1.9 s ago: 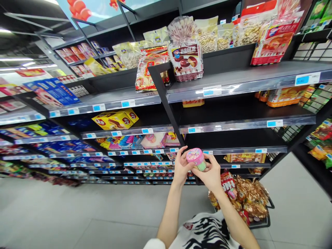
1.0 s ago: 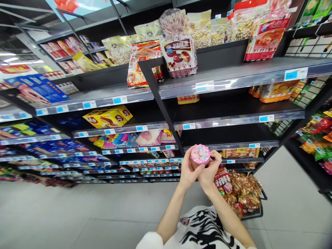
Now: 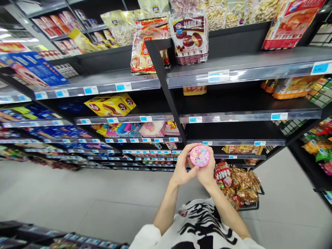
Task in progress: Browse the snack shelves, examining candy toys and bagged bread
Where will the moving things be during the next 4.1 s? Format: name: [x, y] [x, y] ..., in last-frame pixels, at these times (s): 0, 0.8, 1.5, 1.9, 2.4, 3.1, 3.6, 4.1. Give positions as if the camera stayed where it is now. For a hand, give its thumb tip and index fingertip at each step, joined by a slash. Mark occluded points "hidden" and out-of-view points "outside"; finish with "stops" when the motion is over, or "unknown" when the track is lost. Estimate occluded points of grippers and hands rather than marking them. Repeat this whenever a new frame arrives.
clear candy tub with pink lid: [200, 156] [202, 151] [203, 147] [202, 147] [207, 151] [207, 152] [213, 143] [213, 144]
left hand: [200, 166]/[199, 145] [199, 145]/[198, 140] [200, 141]/[199, 137] [193, 143]/[198, 135] [198, 144]/[204, 140] [199, 144]/[204, 141] [208, 155]/[202, 143] [210, 158]/[208, 152]
right hand: [190, 160]/[201, 147] [196, 158]/[206, 140] [197, 154]/[207, 136] [194, 153]/[209, 137] [199, 155]/[212, 143] [200, 157]/[213, 144] [222, 140]/[207, 145] [220, 142]/[206, 147]

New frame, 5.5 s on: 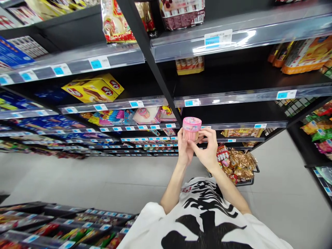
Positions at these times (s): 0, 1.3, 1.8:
clear candy tub with pink lid: [191, 129] [166, 153] [140, 146]
left hand: [187, 136]/[187, 128] [173, 153]/[166, 149] [148, 144]/[140, 143]
right hand: [191, 140]/[198, 132] [171, 158]/[172, 144] [184, 157]/[187, 156]

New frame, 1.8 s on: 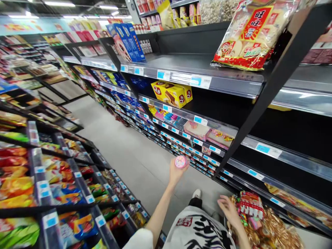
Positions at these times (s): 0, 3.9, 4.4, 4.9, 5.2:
clear candy tub with pink lid: [181, 163] hidden hidden [193, 203] [173, 204]

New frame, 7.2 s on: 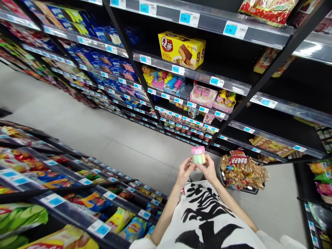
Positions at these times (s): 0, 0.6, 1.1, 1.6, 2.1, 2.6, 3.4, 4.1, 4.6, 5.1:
left hand: [194, 164]/[195, 158] [196, 165]/[196, 159] [195, 164]/[196, 159] [195, 164]/[195, 159] [195, 164]/[196, 159] [195, 165]/[195, 159] [203, 167]/[198, 153] [204, 168]/[198, 153] [204, 167]/[198, 153] [198, 164]/[195, 151]
right hand: [196, 164]/[201, 162] [197, 165]/[202, 163] [197, 165]/[202, 163] [196, 165]/[201, 163] [196, 165]/[202, 163] [197, 165]/[201, 162] [205, 159]/[201, 168] [206, 160]/[201, 169] [206, 159]/[201, 169] [208, 159]/[199, 163]

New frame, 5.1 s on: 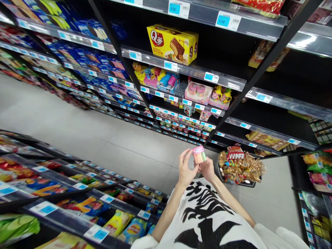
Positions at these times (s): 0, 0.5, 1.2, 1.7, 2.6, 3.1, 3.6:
clear candy tub with pink lid: [199, 155] [197, 157] [188, 157] [185, 159] [192, 161] [191, 161] [194, 150]
left hand: [196, 162]/[192, 150] [199, 165]/[192, 150] [189, 161]/[189, 153] [179, 158]/[188, 154] [190, 166]/[189, 155] [188, 167]/[185, 155] [188, 161]/[186, 152]
right hand: [205, 157]/[197, 161] [191, 166]/[197, 156] [195, 161]/[194, 159] [192, 163]/[193, 162] [188, 167]/[192, 158] [187, 168]/[191, 155] [193, 157]/[191, 146]

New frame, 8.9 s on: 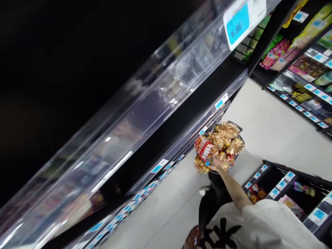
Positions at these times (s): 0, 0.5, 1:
blue and multicolored candy toy: [208, 164] [198, 180] [180, 208]

